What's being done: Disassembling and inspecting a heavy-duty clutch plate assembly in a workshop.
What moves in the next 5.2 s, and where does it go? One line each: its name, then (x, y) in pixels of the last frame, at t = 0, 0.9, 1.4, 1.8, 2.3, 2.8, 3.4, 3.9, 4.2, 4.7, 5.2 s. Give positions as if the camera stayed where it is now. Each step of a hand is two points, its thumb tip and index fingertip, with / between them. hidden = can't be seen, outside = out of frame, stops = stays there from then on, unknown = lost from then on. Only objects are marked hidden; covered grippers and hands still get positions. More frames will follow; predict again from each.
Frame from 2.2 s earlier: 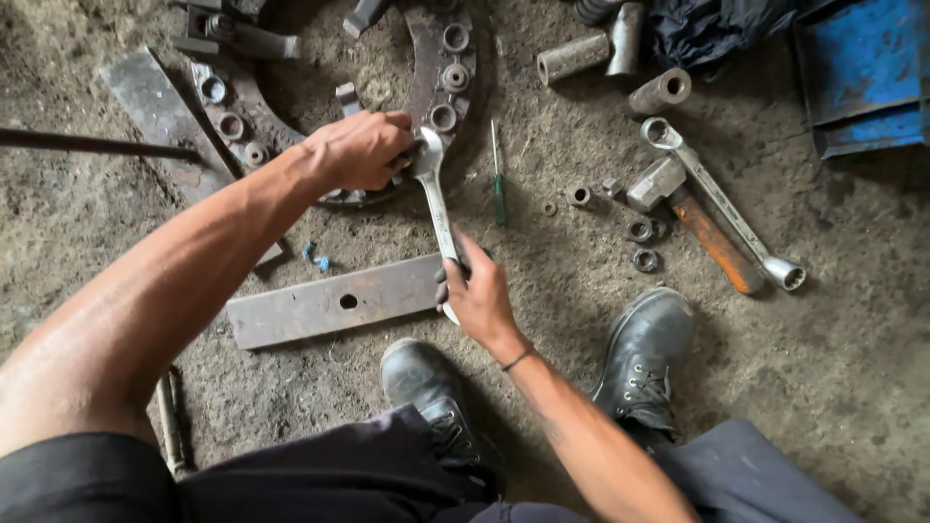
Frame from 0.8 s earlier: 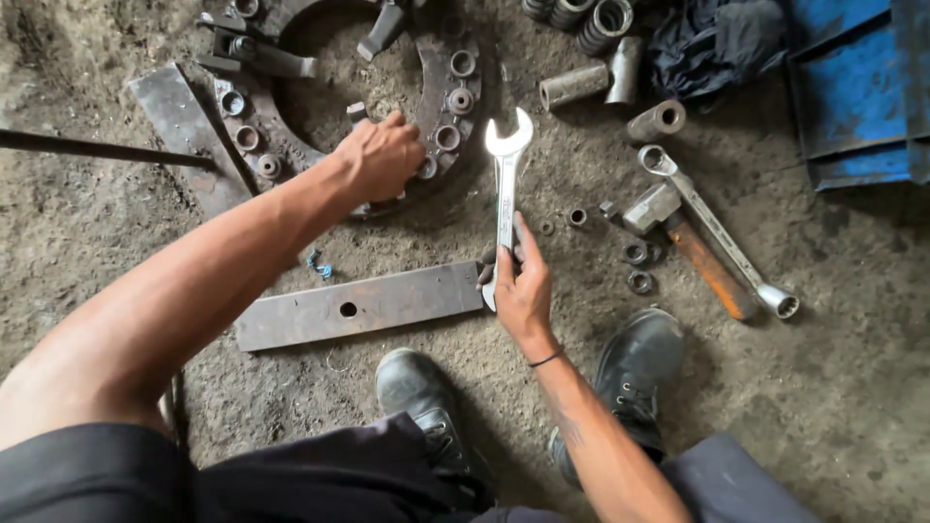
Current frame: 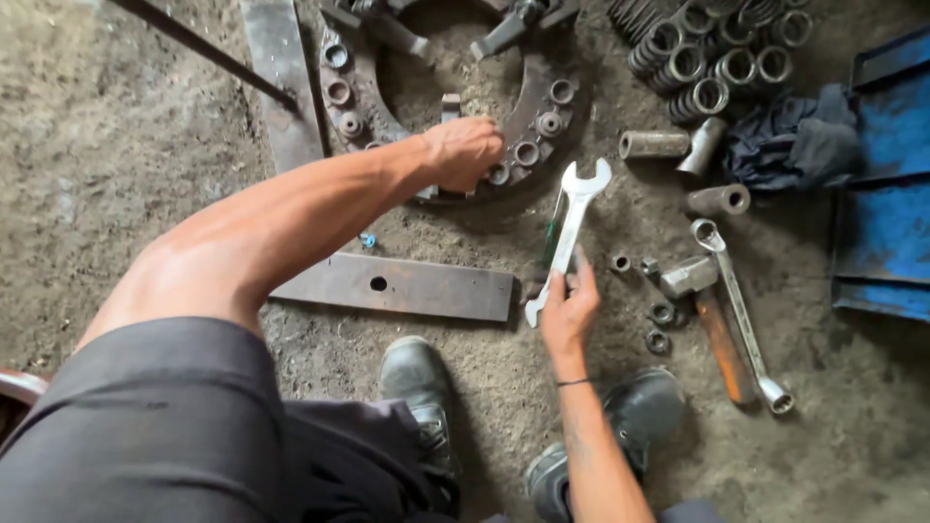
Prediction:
silver open-end wrench: (565, 240) (541, 277) stops
thin cotter pin: hidden (508, 189) (428, 218) (462, 219) hidden hidden hidden hidden hidden hidden hidden
left hand: (476, 176)/(482, 165) (495, 185)/(494, 176) (406, 212)/(411, 207) (304, 233)/(302, 226) (374, 227)/(375, 210) (383, 224)/(375, 210) (377, 225)/(376, 212) (375, 221)/(371, 212) (377, 222)/(373, 212) (387, 222)/(382, 211) (388, 218)/(387, 210)
right hand: (555, 275)/(572, 248) (542, 227)/(557, 213) (433, 223)/(436, 216) (472, 218)/(474, 213) (439, 222)/(445, 198) (454, 201)/(456, 183) (446, 210)/(447, 198) (444, 213)/(447, 198) (448, 216)/(447, 200) (480, 216)/(481, 204) (515, 217)/(517, 209)

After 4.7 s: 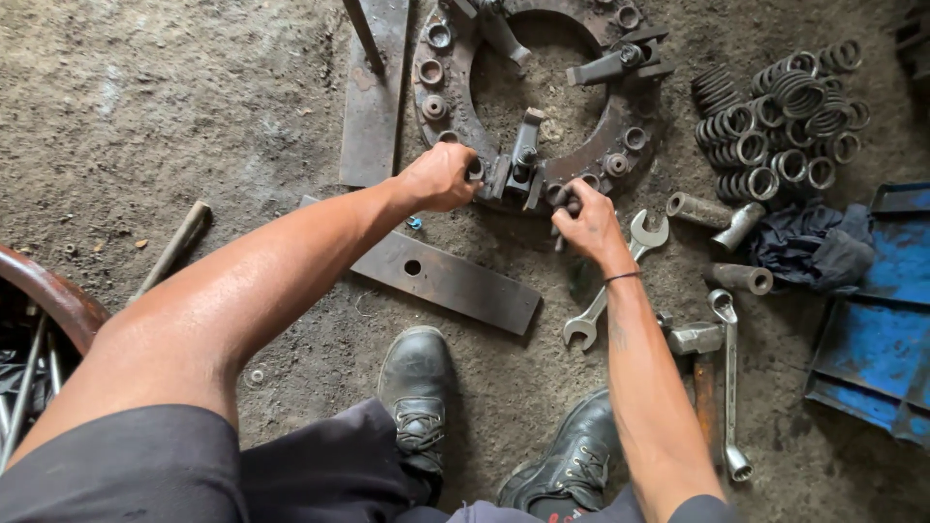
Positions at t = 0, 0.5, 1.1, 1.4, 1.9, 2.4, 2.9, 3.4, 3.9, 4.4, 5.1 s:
silver open-end wrench: (613, 283) (613, 283) (613, 283) (613, 283) (613, 283) (613, 283) (613, 283) (613, 283) (613, 283) (634, 282) (628, 283)
left hand: (479, 185)/(471, 174) (483, 182)/(479, 174) (487, 187)/(484, 176) (498, 191)/(491, 176) (488, 190)/(489, 181) (481, 197)/(477, 180) (480, 198)/(480, 182) (473, 215)/(484, 182) (474, 212)/(481, 181) (475, 200)/(485, 178) (493, 202)/(497, 181)
right hand: (559, 212)/(561, 203) (587, 225)/(588, 219) (573, 243)/(585, 236) (668, 351)/(682, 345) (625, 240)/(632, 231) (517, 206)/(541, 201) (518, 209)/(535, 208) (514, 214)/(533, 208) (518, 215)/(538, 208) (598, 274)/(630, 279) (595, 299)/(612, 295)

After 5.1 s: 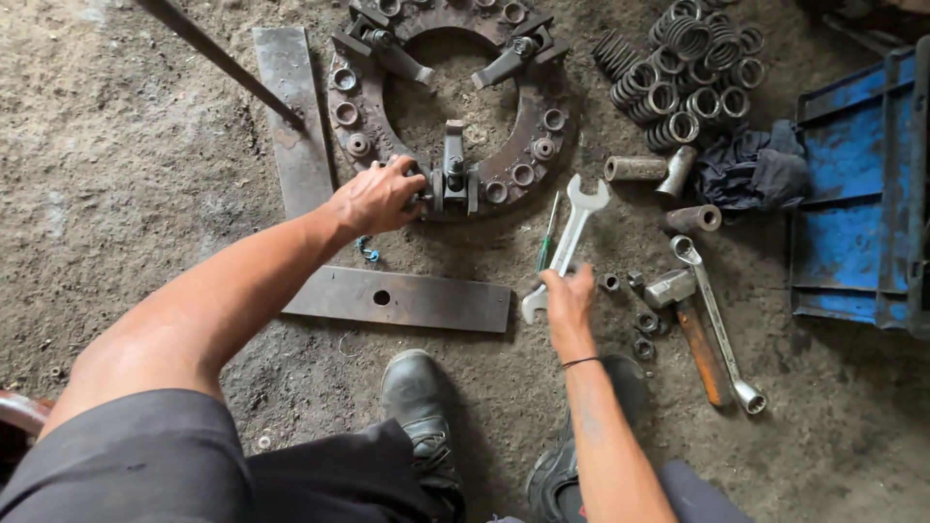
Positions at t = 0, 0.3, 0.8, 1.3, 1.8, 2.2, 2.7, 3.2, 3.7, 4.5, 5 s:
silver open-end wrench: (564, 250) (506, 253) (493, 264) (487, 264) (519, 264) (494, 275) (444, 278) (607, 234) (666, 270) (638, 314) (638, 314)
metal clutch release lever: (453, 163) (453, 163) (453, 163) (453, 163) (453, 163) (453, 163) (453, 163) (453, 163) (453, 163) (453, 163) (440, 126)
steel pivot pin: hidden hidden hidden hidden hidden hidden hidden (490, 260) (632, 282) (607, 318) (592, 340)
left hand: (420, 208)/(419, 187) (417, 210)/(418, 185) (413, 216)/(418, 186) (407, 219)/(420, 184) (402, 218)/(415, 185) (394, 213)/(409, 186) (363, 204)/(378, 187) (471, 271)/(464, 265) (613, 293)/(598, 295) (530, 333)/(530, 313) (455, 318)/(450, 298)
right hand: (544, 273)/(563, 264) (500, 274)/(511, 255) (488, 287)/(494, 267) (472, 289)/(482, 266) (488, 286)/(500, 265) (481, 295)/(495, 257) (446, 317)/(456, 268) (592, 258)/(611, 238) (656, 302)/(676, 289) (433, 198)/(433, 160) (405, 157)/(429, 137)

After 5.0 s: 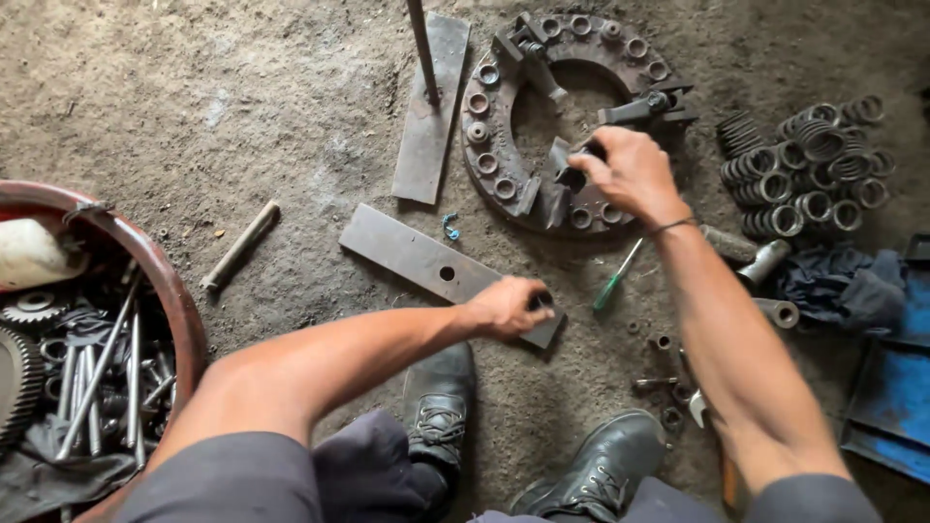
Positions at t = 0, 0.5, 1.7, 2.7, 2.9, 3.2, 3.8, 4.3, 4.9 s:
green-handled screwdriver: (618, 276) (618, 276) (618, 276) (618, 276) (618, 276) (618, 276) (623, 282) (817, 344) (805, 352)
metal clutch release lever: (578, 163) (744, 177) (708, 321) (709, 324) (717, 326) (714, 330) (582, 290) (610, 298) (666, 337)
left hand: (550, 313)/(547, 297) (740, 254)/(760, 137) (754, 333)/(749, 304) (755, 341)/(747, 296) (768, 356)/(761, 299) (740, 355)/(767, 302) (592, 312)/(579, 287) (620, 312)/(609, 297) (677, 334)/(678, 326)
right hand: (570, 162)/(591, 156) (822, 154)/(797, 187) (792, 302)/(753, 320) (789, 313)/(758, 314) (796, 310)/(761, 301) (787, 306)/(755, 290) (621, 328)/(599, 314) outside/(893, 359) (929, 367)/(849, 380)

